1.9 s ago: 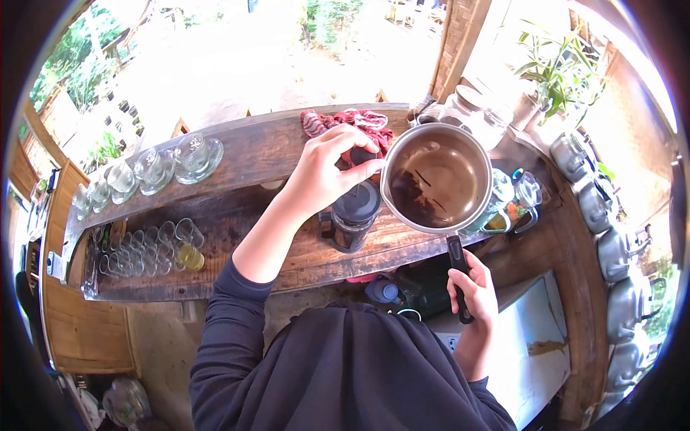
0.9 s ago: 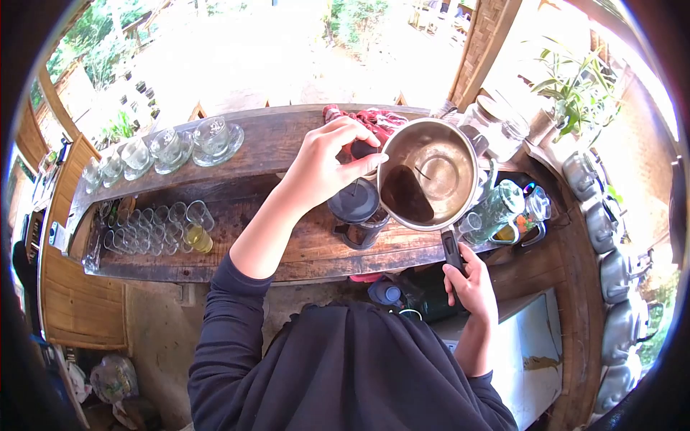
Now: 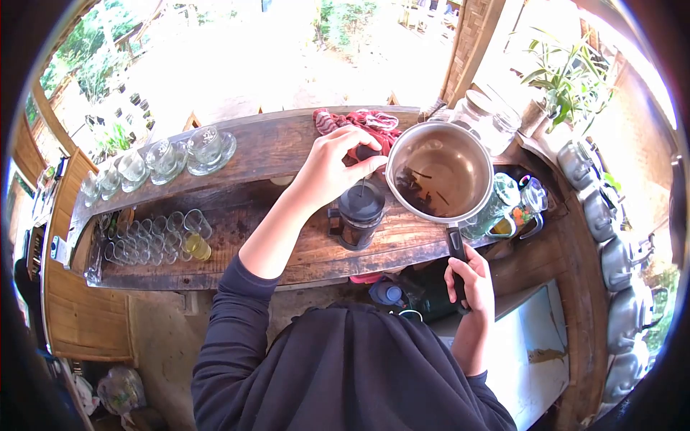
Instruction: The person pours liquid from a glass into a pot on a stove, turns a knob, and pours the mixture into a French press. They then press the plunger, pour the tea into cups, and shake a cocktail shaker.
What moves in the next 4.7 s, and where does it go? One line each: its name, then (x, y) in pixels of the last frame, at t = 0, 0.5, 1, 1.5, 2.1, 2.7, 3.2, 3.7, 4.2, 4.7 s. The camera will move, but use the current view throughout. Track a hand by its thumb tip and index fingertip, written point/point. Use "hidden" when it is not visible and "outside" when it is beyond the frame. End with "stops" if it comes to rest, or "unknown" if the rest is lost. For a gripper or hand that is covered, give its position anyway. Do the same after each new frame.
steel saucepan with black handle: (440, 173) (449, 177) (448, 181) (447, 182) (447, 183) (446, 187) (439, 189) stops
left hand: (381, 163)/(376, 149) (390, 164)/(384, 151) (387, 169)/(381, 156) (389, 173)/(382, 162) (389, 176)/(382, 164) (386, 180)/(384, 170) (377, 179)/(376, 174) (374, 183)/(374, 178) (371, 192)/(373, 184) (368, 200)/(373, 190)
right hand: (452, 257)/(446, 245) (457, 260)/(450, 251) (455, 263)/(448, 254) (454, 264)/(447, 252) (455, 264)/(448, 253) (454, 266)/(448, 257) stops

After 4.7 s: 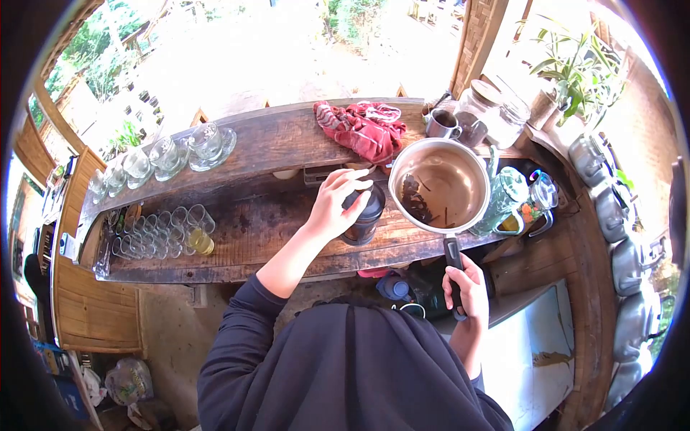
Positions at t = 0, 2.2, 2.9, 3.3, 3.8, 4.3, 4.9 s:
steel saucepan with black handle: (440, 187) (432, 186) (431, 183) (436, 187) (436, 191) (434, 206) (469, 248)
left hand: (364, 195)/(368, 184) (364, 196)/(366, 189) (362, 196)/(365, 189) (365, 197)/(368, 188) (364, 196)/(367, 179) (359, 196)/(366, 176) (386, 224)/(404, 207)
right hand: (449, 267)/(444, 259) (441, 264)/(436, 253) (441, 261)/(436, 249) (439, 267)/(436, 256) (437, 279)/(434, 262) (418, 302)/(420, 285) (428, 345)/(436, 323)

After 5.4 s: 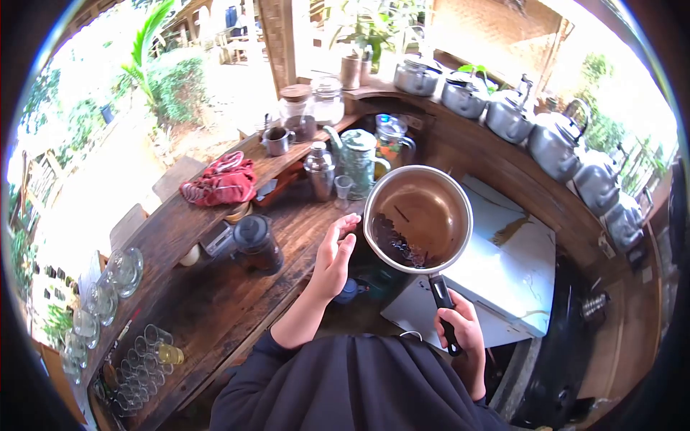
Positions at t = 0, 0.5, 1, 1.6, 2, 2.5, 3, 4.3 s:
steel saucepan with black handle: (418, 221) (543, 271) (593, 324) (599, 369) (594, 389) (591, 394) (589, 395) (594, 390)
left hand: (354, 236)/(355, 217) (489, 271)/(488, 248) (558, 313)/(560, 296) (570, 353)/(573, 347) (557, 396)/(559, 392) (555, 406)/(560, 400) (556, 406)/(560, 401) (543, 360)/(548, 349)
right hand: (441, 310)/(433, 291) (521, 345)/(517, 326) (556, 378)/(554, 370) (565, 396)/(562, 396) (568, 400)/(564, 401) (571, 397)/(566, 397) (572, 396)/(566, 395) (560, 362)/(546, 348)

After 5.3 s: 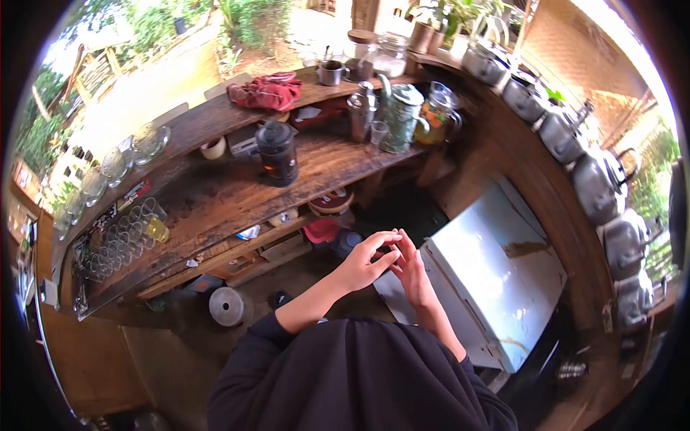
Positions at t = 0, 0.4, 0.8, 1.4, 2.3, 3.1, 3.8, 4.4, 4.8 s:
left hand: (396, 254)/(400, 235) (302, 184)/(307, 171) (243, 154)/(243, 145) (248, 154)/(251, 149) (252, 176)/(256, 171) (256, 136)/(250, 119) (273, 144)/(266, 116) (274, 143)/(265, 118) (278, 146)/(264, 128)
right hand: (419, 249)/(402, 230) (312, 186)/(318, 165) (279, 168)/(293, 144) (274, 143)/(270, 119) (263, 137)/(264, 128) (269, 140)/(270, 124) (296, 168)/(292, 169) (281, 172)/(278, 177) (298, 162)/(296, 171)

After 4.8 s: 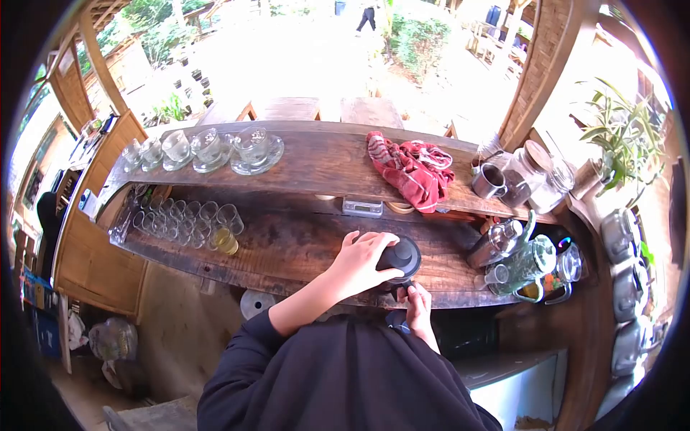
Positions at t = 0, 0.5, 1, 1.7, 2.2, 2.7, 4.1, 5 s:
French press with black lid: (397, 264) (396, 258) (393, 255) (357, 232) (298, 177) (272, 140) (266, 125) (263, 125)
left hand: (398, 274)/(394, 242) (397, 268)/(388, 250) (393, 265)/(387, 254) (354, 259)/(342, 233) (269, 212)/(257, 166) (252, 165)/(232, 132) (259, 145)/(240, 120) (260, 150)/(240, 122)
right hand: (407, 288)/(400, 295) (415, 269)/(413, 279) (413, 253)/(414, 269) (386, 234)/(380, 247) (331, 179)/(319, 184) (301, 148)/(289, 145) (295, 118)/(290, 136) (287, 110)/(284, 127)

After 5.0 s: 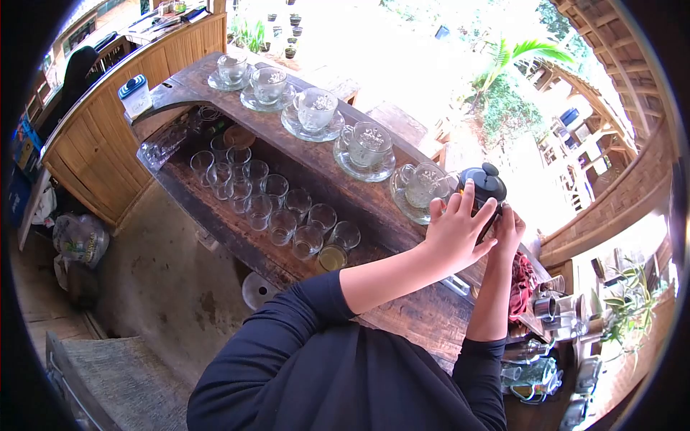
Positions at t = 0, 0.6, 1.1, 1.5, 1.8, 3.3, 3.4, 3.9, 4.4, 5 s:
left hand: (489, 241)/(491, 199) (484, 240)/(484, 198) (483, 240)/(484, 197) (481, 237)/(483, 195) (480, 236)/(483, 193) (480, 233)/(481, 191) (479, 233)/(481, 191) (478, 231)/(479, 191) stops

